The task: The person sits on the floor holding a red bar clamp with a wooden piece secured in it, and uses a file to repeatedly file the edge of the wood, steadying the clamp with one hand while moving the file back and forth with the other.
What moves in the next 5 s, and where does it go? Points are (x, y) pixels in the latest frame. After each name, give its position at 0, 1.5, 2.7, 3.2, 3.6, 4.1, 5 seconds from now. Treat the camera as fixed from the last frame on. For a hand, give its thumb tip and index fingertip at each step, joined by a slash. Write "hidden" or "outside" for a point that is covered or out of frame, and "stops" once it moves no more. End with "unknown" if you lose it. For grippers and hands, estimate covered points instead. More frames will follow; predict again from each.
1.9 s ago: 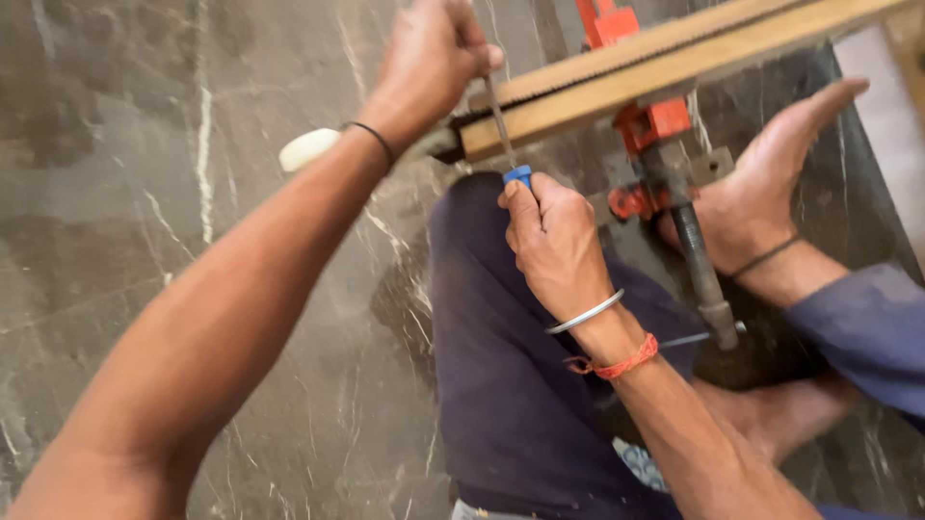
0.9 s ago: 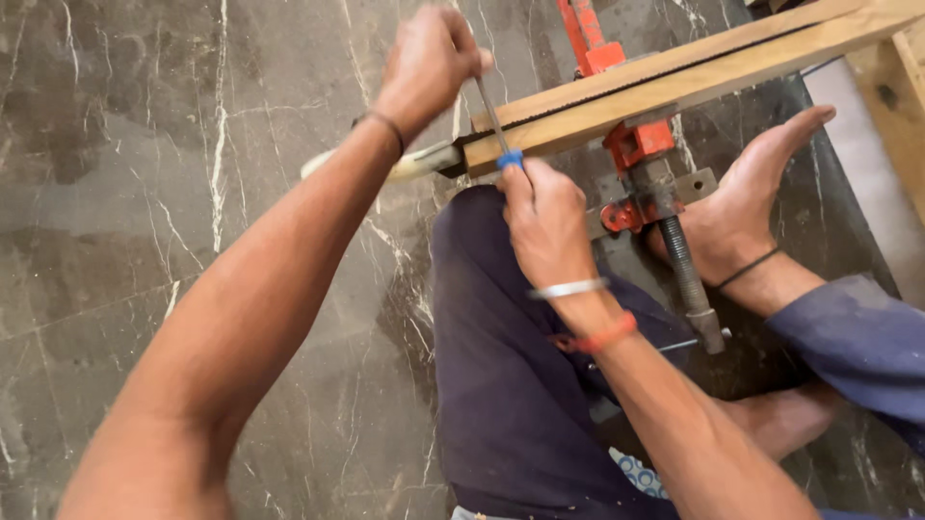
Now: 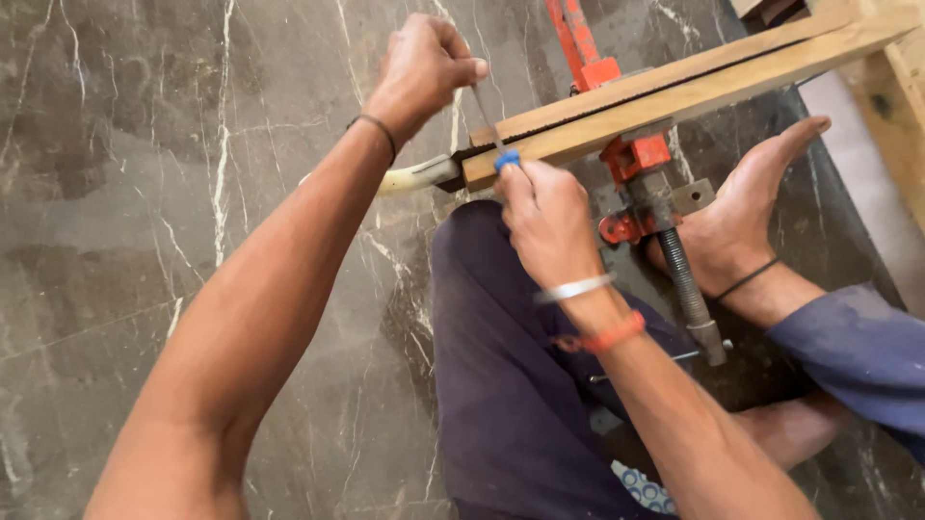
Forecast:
metal file with blue handle: (497, 140) (497, 139) (513, 192) (532, 142) (506, 168) (491, 138) (495, 139)
left hand: (482, 66)/(458, 68) (486, 68)/(464, 76) (505, 108)/(483, 109) (519, 53)/(494, 65) (494, 90)/(475, 95) (483, 65)/(463, 73) (488, 67)/(469, 77)
right hand: (509, 167)/(502, 200) (511, 174)/(509, 201) (521, 228)/(519, 252) (546, 186)/(527, 210) (522, 203)/(512, 221) (499, 163)/(505, 191) (505, 170)/(509, 198)

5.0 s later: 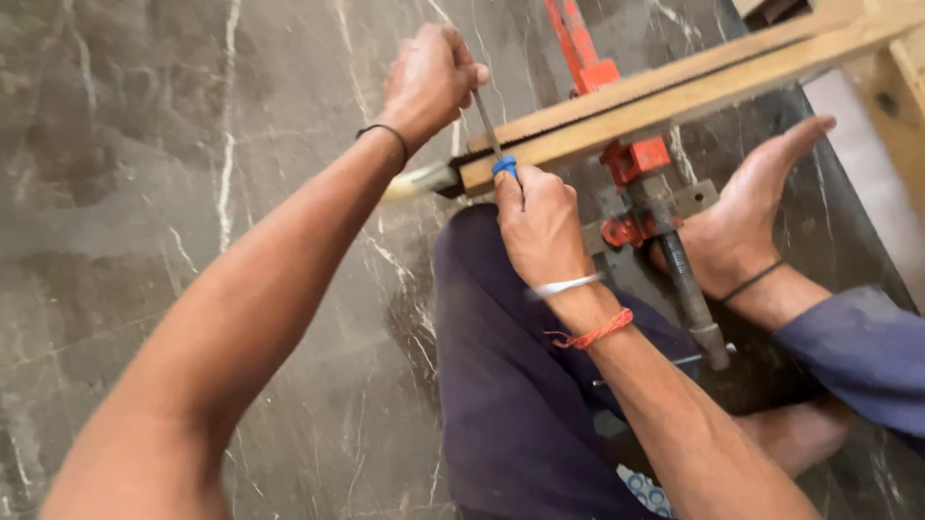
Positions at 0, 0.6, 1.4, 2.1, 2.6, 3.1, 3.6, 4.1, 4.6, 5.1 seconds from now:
metal file with blue handle: (494, 143) (505, 138) (521, 194) (500, 135) (507, 150) (512, 143) (515, 167) (515, 176) (520, 192) (516, 181)
left hand: (487, 71)/(468, 81) (491, 63)/(472, 76) (499, 109)/(477, 111) (489, 68)/(471, 77) (499, 79)/(480, 88) (498, 71)/(477, 77) (500, 91)/(477, 100) (497, 101)/(477, 109) (505, 118)/(481, 123) (503, 112)/(482, 115)
right hand: (504, 174)/(508, 202) (517, 168)/(515, 197) (529, 212)/(523, 238) (513, 165)/(510, 197) (513, 176)/(516, 214) (524, 173)/(517, 207) (527, 198)/(516, 223) (527, 210)/(516, 234) (531, 224)/(523, 252) (526, 213)/(521, 246)

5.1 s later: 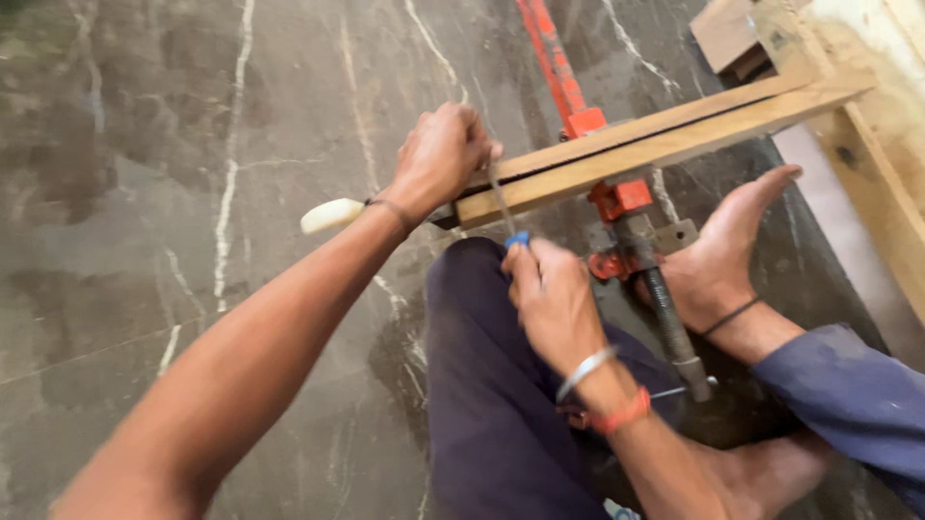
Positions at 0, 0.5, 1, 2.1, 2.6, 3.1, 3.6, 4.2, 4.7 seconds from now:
metal file with blue handle: (507, 217) (505, 193) (486, 184) (514, 220) (506, 214) (499, 197) (490, 163) (510, 185) (501, 204)
left hand: (496, 152)/(476, 154) (495, 130)/(480, 131) (480, 128)/(458, 129) (494, 148)/(475, 149) (495, 136)/(476, 139) (495, 121)/(478, 133) (482, 95)/(467, 112) (493, 107)/(475, 120) (487, 130)/(469, 135)
right hand: (516, 248)/(511, 278) (509, 217)/(506, 243) (496, 205)/(493, 237) (522, 249)/(514, 277) (513, 237)/(506, 271) (499, 223)/(495, 266) (489, 184)/(491, 230) (517, 220)/(503, 241) (508, 224)/(503, 254)

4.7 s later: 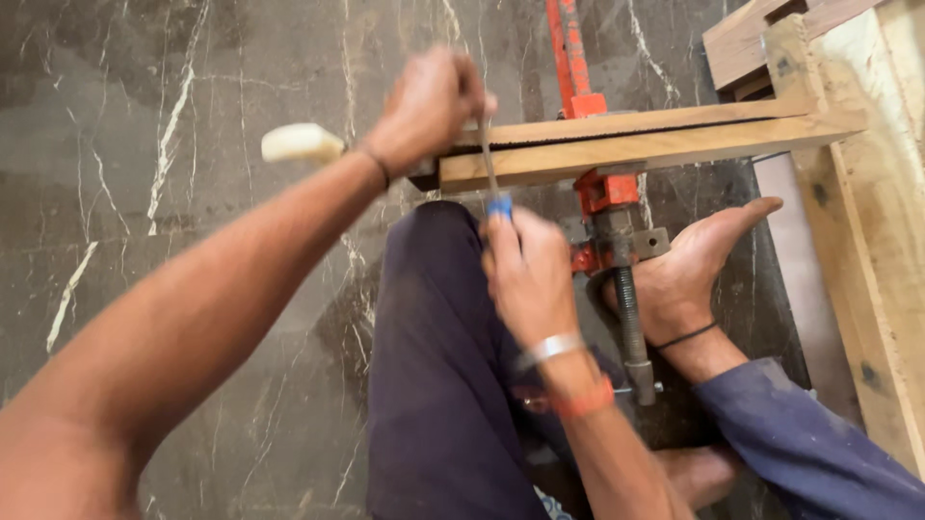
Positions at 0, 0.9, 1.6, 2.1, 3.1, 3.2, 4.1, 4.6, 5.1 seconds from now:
metal file with blue handle: (491, 179) (488, 173) (490, 149) (490, 166) (483, 133) (488, 160) (489, 159) (491, 177) (496, 199)
left hand: (489, 99)/(470, 100) (485, 99)/(468, 105) (491, 71)/(471, 78) (493, 83)/(474, 90) (485, 66)/(465, 75) (489, 85)/(469, 91) (491, 84)/(469, 92) (490, 100)/(470, 105) (494, 114)/(474, 116)
right hand: (498, 199)/(485, 230) (495, 204)/(482, 233) (495, 180)/(478, 210) (498, 195)/(482, 221) (490, 165)/(482, 197) (494, 192)/(486, 223) (493, 190)/(487, 224) (497, 209)/(491, 241) (501, 221)/(491, 257)

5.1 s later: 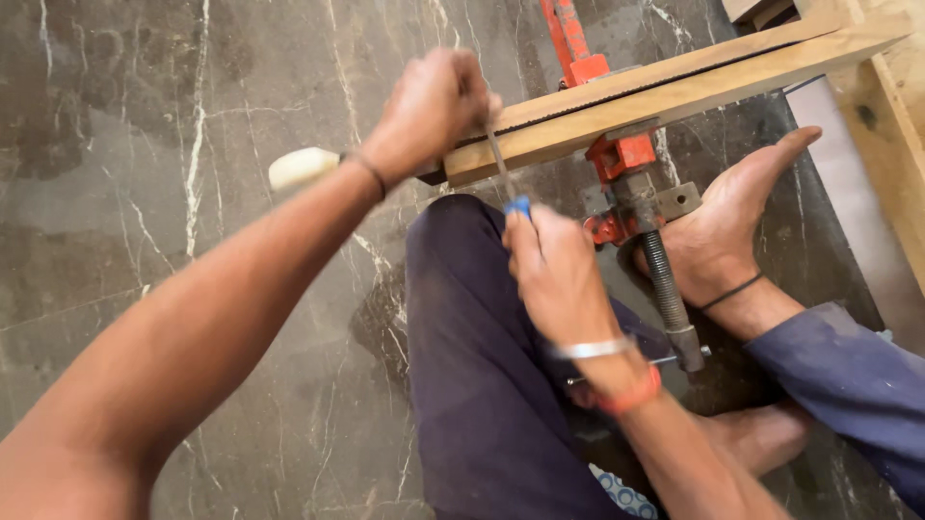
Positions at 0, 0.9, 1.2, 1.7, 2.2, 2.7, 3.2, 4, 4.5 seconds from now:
metal file with blue handle: (506, 181) (502, 143) (504, 168) (508, 179) (511, 177) (508, 181) (500, 148) (497, 153) (486, 131)
left hand: (491, 94)/(472, 100) (486, 58)/(468, 69) (489, 90)/(470, 96) (492, 91)/(471, 97) (494, 93)/(471, 98) (494, 97)/(478, 100) (491, 78)/(474, 90) (488, 75)/(468, 86) (481, 53)/(462, 69)
right hand: (513, 203)/(509, 241) (514, 175)/(506, 207) (516, 201)/(512, 229) (517, 205)/(514, 238) (527, 210)/(523, 244) (520, 211)/(516, 245) (499, 172)/(499, 209) (508, 188)/(505, 226) (491, 151)/(489, 189)

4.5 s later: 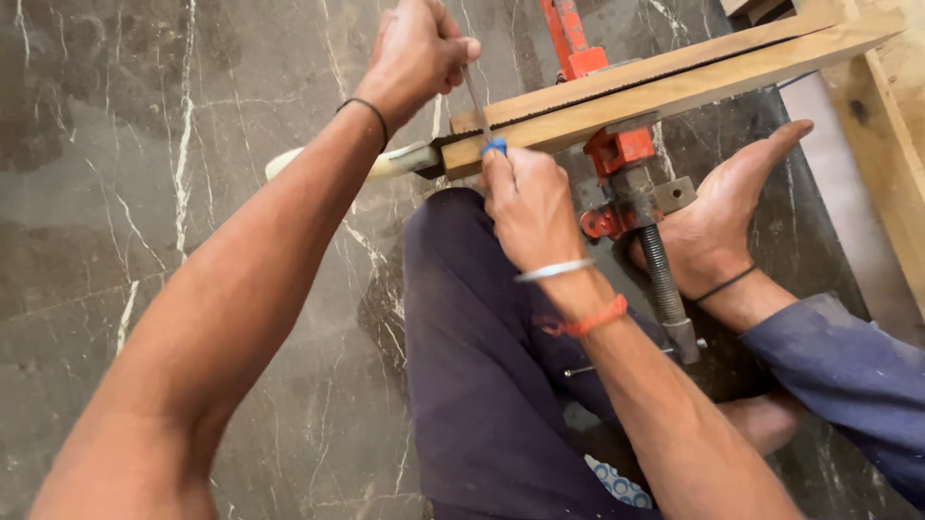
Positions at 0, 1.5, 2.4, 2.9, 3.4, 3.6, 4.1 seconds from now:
metal file with blue handle: (483, 124) (505, 127) (505, 177) (496, 164) (484, 131) (489, 139) (493, 130)
left hand: (477, 45)/(458, 61) (491, 41)/(473, 53) (485, 90)/(463, 95) (476, 82)/(457, 88) (475, 59)/(457, 74) (479, 63)/(458, 74) (482, 50)/(462, 62)
right hand: (489, 144)/(487, 183) (513, 163)/(507, 202) (515, 198)/(506, 232) (507, 188)/(499, 221) (496, 160)/(491, 192) (499, 168)/(497, 204) (506, 169)/(499, 207)

